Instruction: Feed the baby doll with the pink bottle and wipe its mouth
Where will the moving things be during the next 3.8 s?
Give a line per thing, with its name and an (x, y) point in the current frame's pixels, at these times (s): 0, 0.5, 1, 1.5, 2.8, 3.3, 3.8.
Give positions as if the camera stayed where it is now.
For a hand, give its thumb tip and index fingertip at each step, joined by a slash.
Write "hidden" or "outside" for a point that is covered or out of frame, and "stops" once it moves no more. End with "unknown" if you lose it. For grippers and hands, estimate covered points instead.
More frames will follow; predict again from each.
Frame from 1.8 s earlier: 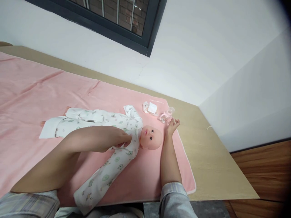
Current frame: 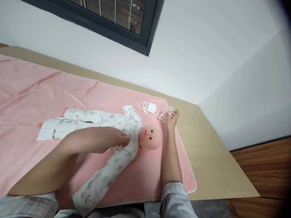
pink baby bottle: (165, 116) (165, 115) (167, 113) (141, 112) (104, 99) (101, 102) (100, 102)
clear bottle cap: (170, 110) (170, 111) (173, 108) (149, 102) (169, 112) (161, 120) (163, 119)
right hand: (168, 112)/(177, 109) (165, 113)/(174, 110) (167, 111)/(176, 107) (142, 112)/(147, 101) (163, 113)/(169, 112) (158, 121)/(165, 118) (160, 118)/(168, 117)

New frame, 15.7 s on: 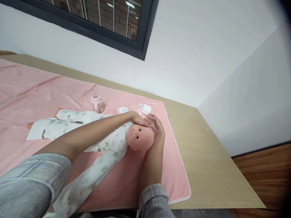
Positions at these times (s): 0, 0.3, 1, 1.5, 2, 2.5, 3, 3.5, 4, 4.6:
folded white wipe: (147, 109) (147, 109) (146, 111) (140, 109) (134, 121) (130, 132) (132, 133) (131, 131) (133, 129) (137, 125)
right hand: (153, 114)/(149, 114) (154, 115)/(150, 115) (161, 115)/(154, 112) (155, 120)/(145, 115) (160, 119)/(153, 114) (151, 119)/(146, 116) (148, 119)/(145, 116) stops

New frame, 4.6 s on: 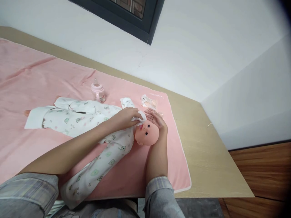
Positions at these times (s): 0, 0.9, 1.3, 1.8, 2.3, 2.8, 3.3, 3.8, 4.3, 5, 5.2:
folded white wipe: (140, 117) (141, 121) (140, 120) (138, 124) (138, 123) (138, 120) (141, 118) (141, 124) (141, 121) (134, 107) (136, 106)
left hand: (138, 121)/(141, 122) (138, 125)/(139, 127) (138, 123)/(139, 125) (137, 127)/(134, 130) (136, 126)/(132, 128) (137, 122)/(139, 121) (139, 119)/(140, 121) (138, 125)/(138, 128) (139, 122)/(139, 124) (130, 111)/(134, 112) (131, 111)/(133, 111)
right hand: (152, 112)/(149, 109) (152, 112)/(149, 109) (152, 112)/(149, 109) (151, 112)/(149, 109) (152, 112)/(149, 109) (151, 112)/(149, 110) (151, 112)/(149, 109) (152, 111)/(149, 109) (152, 111)/(149, 109) (144, 120)/(140, 119) (138, 119)/(133, 117)

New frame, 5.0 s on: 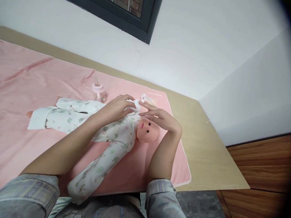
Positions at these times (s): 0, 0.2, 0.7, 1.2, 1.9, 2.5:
folded white wipe: (135, 106) (137, 105) (147, 101) (156, 98) (153, 98) (151, 101)
left hand: (132, 110)/(135, 111) (132, 110)/(134, 110) (128, 105)/(129, 101) (115, 92)/(116, 90) (101, 83)/(102, 84) (96, 82)/(97, 85)
right hand: (146, 118)/(143, 117) (140, 117)/(135, 116) (152, 105)/(150, 103) (160, 101)/(160, 98) (155, 99)/(156, 95) (154, 103)/(155, 98)

